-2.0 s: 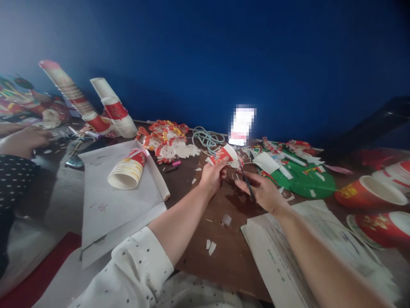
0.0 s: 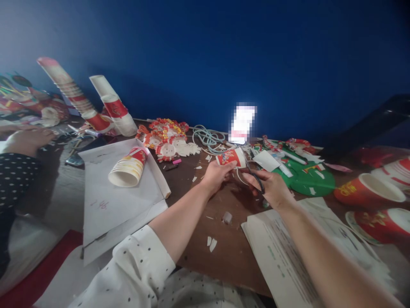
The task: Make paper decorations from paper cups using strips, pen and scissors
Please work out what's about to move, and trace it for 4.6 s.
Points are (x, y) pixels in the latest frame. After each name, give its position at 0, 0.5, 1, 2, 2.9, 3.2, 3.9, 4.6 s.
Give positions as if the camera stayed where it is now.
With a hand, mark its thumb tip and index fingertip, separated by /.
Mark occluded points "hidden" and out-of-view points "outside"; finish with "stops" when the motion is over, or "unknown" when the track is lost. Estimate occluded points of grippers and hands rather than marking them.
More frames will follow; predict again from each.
red and white paper cup piece: (231, 158) (232, 158) (234, 161) (213, 150) (239, 166) (243, 168) (241, 169) (242, 166)
black-handled scissors: (252, 175) (253, 176) (254, 177) (293, 163) (292, 174) stops
left hand: (241, 160)/(230, 165) (241, 161)/(231, 165) (244, 164)/(234, 167) (220, 156)/(218, 155) (234, 167)/(242, 164) (227, 158)/(229, 157) (237, 164)/(233, 174) (244, 165)/(237, 167)
right hand: (243, 173)/(240, 173) (243, 174)/(241, 176) (243, 175)/(248, 182) (291, 170)/(297, 164) (256, 163)/(250, 169) (249, 168)/(251, 172) (251, 167)/(251, 173) (252, 168)/(253, 175)

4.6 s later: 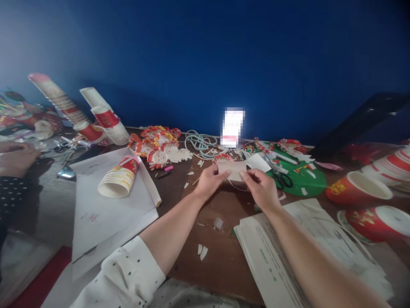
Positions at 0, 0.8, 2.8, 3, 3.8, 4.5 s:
red and white paper cup piece: (231, 170) (233, 171) (226, 171) (226, 170) (226, 164) (226, 167)
white rectangular paper piece: (258, 163) (257, 163) hidden (289, 161) (289, 166) (289, 166)
left hand: (232, 170)/(227, 172) (230, 173)/(227, 177) (227, 167)/(226, 165) stops
right hand: (241, 172)/(243, 179) (261, 171)/(268, 166) unknown

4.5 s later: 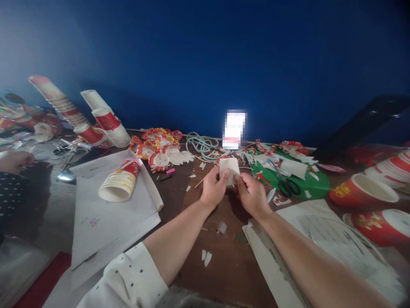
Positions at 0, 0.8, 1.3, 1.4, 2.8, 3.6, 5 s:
red and white paper cup piece: (229, 169) (218, 164) (211, 161) (211, 160) (244, 181) (182, 158) (245, 192)
white pen with green end: (271, 195) (271, 195) (271, 195) (271, 195) hidden (245, 197) hidden
right hand: (234, 176)/(237, 190) (323, 146)/(309, 150) (281, 187)/(286, 196) (276, 195)/(282, 201) (242, 196)/(242, 196) (241, 189)/(240, 192) (158, 219)/(157, 206)

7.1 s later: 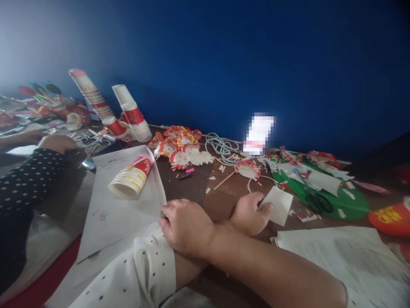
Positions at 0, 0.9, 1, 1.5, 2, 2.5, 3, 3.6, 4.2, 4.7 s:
red and white paper cup piece: (277, 204) (277, 206) (277, 206) (254, 179) (244, 172) (248, 173) (249, 175) (249, 174) (245, 172) (250, 172)
white figure-shaped paper cutout: hidden hidden hidden hidden hidden hidden hidden (281, 153) (262, 177) (257, 179)
left hand: (272, 205)/(263, 211) (271, 206)/(262, 212) (272, 206)/(262, 212) (251, 182)/(248, 187) (243, 176)/(240, 179) (247, 176)/(244, 180) (247, 177)/(247, 179) (246, 177)/(246, 178) (242, 175)/(243, 176) (247, 179)/(247, 185)
right hand: (158, 222)/(165, 221) (162, 223)/(169, 224) (163, 228)/(167, 226) (202, 276)/(190, 266) (217, 283)/(213, 260) (273, 169)/(268, 170) (276, 168)/(271, 162) (288, 153)/(287, 151) (269, 176)/(269, 174) (265, 179)/(265, 181)

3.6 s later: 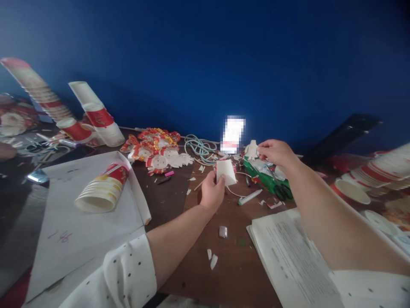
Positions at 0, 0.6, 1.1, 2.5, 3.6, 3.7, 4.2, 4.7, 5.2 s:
white figure-shaped paper cutout: (252, 151) (237, 174) (233, 176) (229, 181) stops
right hand: (257, 151)/(256, 149) (242, 172)/(243, 171) (239, 175)/(240, 176) (234, 177)/(237, 175) (230, 181)/(231, 180) (230, 181)/(231, 180) (230, 181)/(229, 182) (229, 184)/(230, 184) (226, 188)/(225, 184)

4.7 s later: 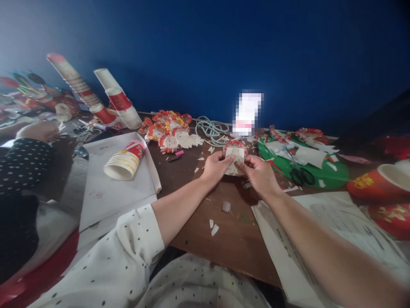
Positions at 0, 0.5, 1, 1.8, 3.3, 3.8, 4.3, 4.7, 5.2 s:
right hand: (234, 161)/(237, 163) (231, 165)/(232, 163) (230, 166)/(234, 163) (228, 168)/(232, 166) (231, 164)/(233, 165) (229, 167)/(233, 166) (231, 163)/(232, 165) (233, 161)/(235, 165) (231, 163)/(236, 166)

